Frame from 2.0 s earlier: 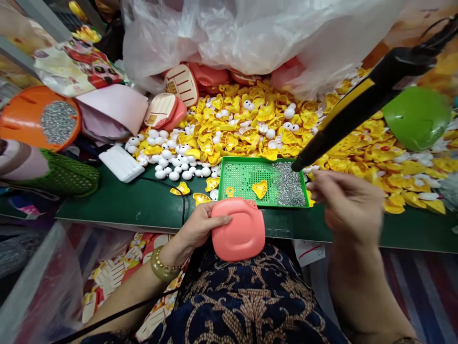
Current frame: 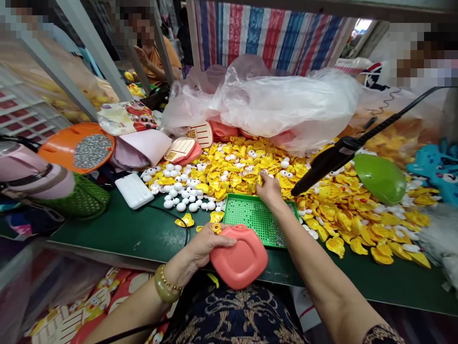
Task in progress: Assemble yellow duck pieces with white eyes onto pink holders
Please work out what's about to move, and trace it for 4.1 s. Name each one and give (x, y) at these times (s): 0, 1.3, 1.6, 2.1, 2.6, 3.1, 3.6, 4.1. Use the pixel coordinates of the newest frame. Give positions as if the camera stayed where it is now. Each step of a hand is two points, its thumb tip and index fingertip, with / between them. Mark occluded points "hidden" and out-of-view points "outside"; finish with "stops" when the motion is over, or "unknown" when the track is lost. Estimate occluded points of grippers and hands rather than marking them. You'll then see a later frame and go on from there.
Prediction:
pink holder with cream face: (239, 256) (257, 283) (257, 281) (255, 283) (241, 291) (215, 286) (234, 271) (242, 274)
yellow duck face piece: (262, 178) (260, 239) (264, 240) (265, 244) (240, 248) (209, 245) (229, 233) (233, 238)
yellow duck shell piece: (216, 217) (216, 217) (216, 217) (216, 217) (216, 217) (235, 220) (254, 224) (245, 232)
left hand: (238, 245)/(244, 233) (255, 264)/(251, 256) (258, 263)/(251, 256) (256, 263)/(250, 256) (237, 275)/(246, 251) (207, 267)/(216, 254) (233, 252)/(235, 242) (242, 253)/(243, 243)
right hand: (256, 184)/(258, 175) (272, 247)/(261, 238) (276, 251)/(268, 243) (277, 257)/(269, 247) (252, 254)/(240, 254) (211, 217)/(212, 217) (252, 228)/(252, 215) (247, 239)/(241, 218)

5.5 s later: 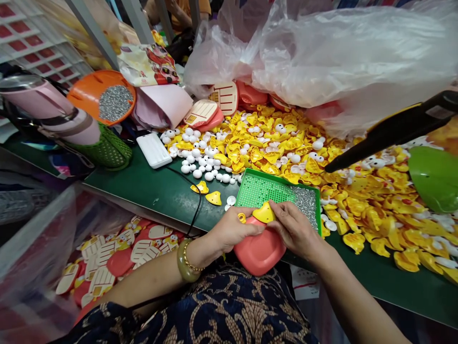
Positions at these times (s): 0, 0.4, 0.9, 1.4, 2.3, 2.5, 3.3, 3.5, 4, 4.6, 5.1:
pink holder with cream face: (260, 246) (259, 244) (259, 243) (259, 248) (258, 250) (259, 252) (258, 251) (257, 261) (207, 252) (217, 213) (225, 213)
yellow duck face piece: hidden hidden hidden hidden hidden hidden hidden hidden hidden (247, 234) (259, 241)
yellow duck shell piece: (263, 213) (264, 214) (265, 214) (263, 217) (263, 216) (264, 215) (266, 219) (264, 226) (205, 218) hidden hidden
white plastic eye pair: hidden hidden hidden hidden hidden hidden hidden hidden (220, 178) (253, 219) (259, 230)
left hand: (268, 231)/(271, 220) (267, 233)/(272, 223) (268, 232)/(273, 222) (269, 234)/(271, 227) (267, 233)/(266, 232) (267, 219)/(267, 230) (269, 232)/(265, 238) (267, 232)/(260, 242) (208, 227)/(215, 225) (235, 235)/(253, 209) (245, 239)/(264, 215)
right hand: (272, 222)/(270, 200) (273, 222)/(270, 204) (272, 224)/(270, 202) (271, 225)/(264, 209) (270, 224)/(262, 213) (270, 222)/(268, 206) (271, 227)/(271, 224) (265, 230)/(265, 228) (223, 182)/(219, 179) (260, 224)/(255, 210) (266, 232)/(258, 225)

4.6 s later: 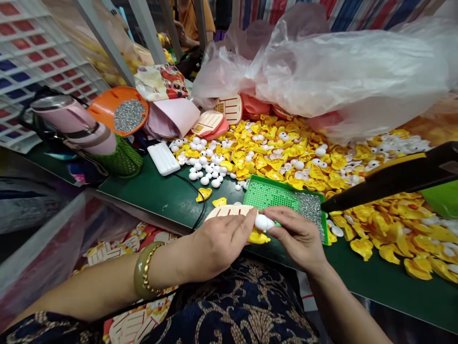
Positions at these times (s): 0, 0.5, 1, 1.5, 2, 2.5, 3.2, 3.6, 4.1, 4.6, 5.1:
pink holder with cream face: (229, 217) (236, 217) (238, 215) (222, 207) (245, 203) (246, 209) (246, 214) (235, 222) (226, 224) (259, 239) (261, 241)
black electric screwdriver: (394, 176) (394, 176) (394, 176) (394, 176) (394, 176) (394, 176) (394, 176) (394, 176) (392, 177) (334, 193) (329, 195)
yellow duck face piece: (258, 237) (269, 244) (266, 233) (251, 220) (276, 226) (280, 238) (282, 238) (259, 223) hidden hidden hidden
yellow duck shell piece: hidden hidden hidden hidden hidden hidden hidden hidden (224, 193) (261, 208) (261, 208)
white plastic eye pair: (263, 223) (269, 233) (291, 201) (295, 195) (294, 205) (286, 231) (279, 234) (268, 215) (226, 186) (261, 201) (261, 202)
left hand: (246, 238)/(263, 213) (255, 242)/(273, 219) (258, 236)/(271, 219) (234, 227)/(251, 211) (261, 228)/(280, 209) (263, 232)/(283, 214) (260, 235)/(281, 218) (261, 229)/(274, 212) (226, 199)/(226, 194) (264, 214)/(263, 211) (265, 213)/(261, 213)
right hand: (269, 228)/(265, 214) (275, 236)/(268, 228) (266, 242)/(261, 240) (298, 195)/(296, 196) (291, 218)/(293, 201) (291, 234)/(284, 224) (293, 234)/(282, 231) (365, 178)/outside (351, 172)/(360, 172) (303, 200)/(305, 181) (302, 206)/(304, 180)

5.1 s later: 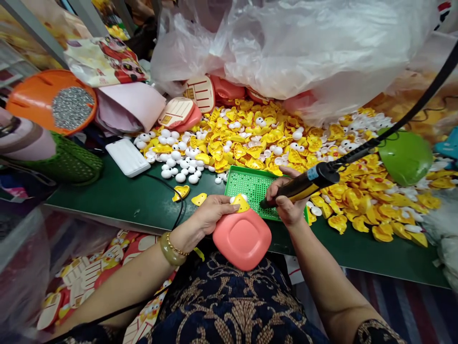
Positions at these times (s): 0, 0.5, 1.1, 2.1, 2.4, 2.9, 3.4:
black electric screwdriver: (301, 185) hidden hidden (310, 199) (309, 201) hidden hidden
left hand: (244, 208)/(241, 208) (243, 209)/(234, 211) (242, 208)/(231, 210) (246, 211)/(244, 211) (248, 211)/(242, 212) (247, 212)/(240, 213) (246, 212)/(239, 213)
right hand: (278, 198)/(279, 170) (311, 225)/(301, 168) (265, 222)/(270, 168) (293, 210)/(295, 179) (291, 209)/(294, 178) (338, 225)/(331, 168) (298, 216)/(298, 163)

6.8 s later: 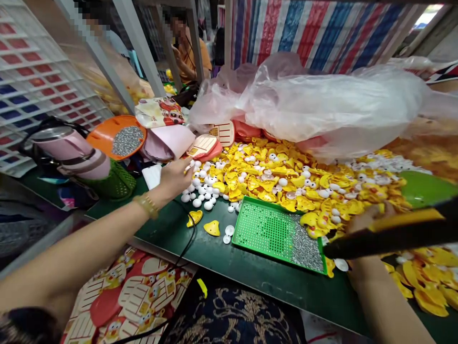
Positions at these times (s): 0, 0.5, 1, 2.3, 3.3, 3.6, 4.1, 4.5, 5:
pink holder with cream face: (203, 145) (205, 142) (246, 144) (251, 328) outside outside (288, 328) (274, 300) (263, 290)
yellow duck face piece: hidden (401, 188) (404, 268) hidden (287, 275) (276, 294) (295, 266) (286, 261) (281, 251)
left hand: (192, 166)/(192, 158) (212, 157)/(208, 141) (244, 157)/(246, 145) (232, 284)/(239, 276) (267, 312)/(270, 305) outside/(275, 270) (277, 310)/(270, 296) (273, 290)/(265, 285) (268, 276)/(263, 268)

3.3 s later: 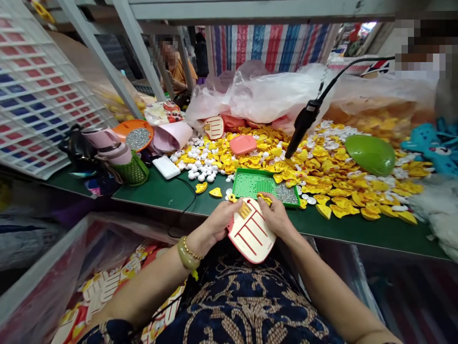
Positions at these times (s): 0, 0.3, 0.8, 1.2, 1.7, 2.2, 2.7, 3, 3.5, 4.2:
pink holder with cream face: (251, 230) (275, 230) (259, 206) (254, 202) (248, 199) (248, 198) (246, 196) (248, 192) (245, 191) (238, 201)
yellow duck face piece: (265, 199) (258, 205) (268, 189) (262, 188) (259, 183) (260, 184) (255, 182) (255, 177) (248, 176) (238, 183)
yellow duck shell piece: (303, 204) (303, 204) (303, 204) (303, 204) (303, 204) (303, 204) (303, 204) (303, 204) (300, 200) (254, 182)
left hand: (249, 201)/(253, 207) (256, 227)/(254, 188) (257, 209)/(255, 209) (255, 203)/(252, 207) (252, 197)/(250, 199) (253, 194)/(254, 195) (251, 194)/(247, 196) (250, 184)/(248, 191) (248, 180)/(250, 182) (239, 187)/(242, 189)
right hand: (257, 197)/(256, 194) (252, 201)/(249, 211) (269, 183)/(261, 188) (264, 184)/(264, 200) (259, 179)/(267, 196) (260, 180)/(268, 195) (255, 179)/(262, 192) (253, 180)/(252, 185) (299, 197)/(297, 193) (255, 180)/(256, 181)

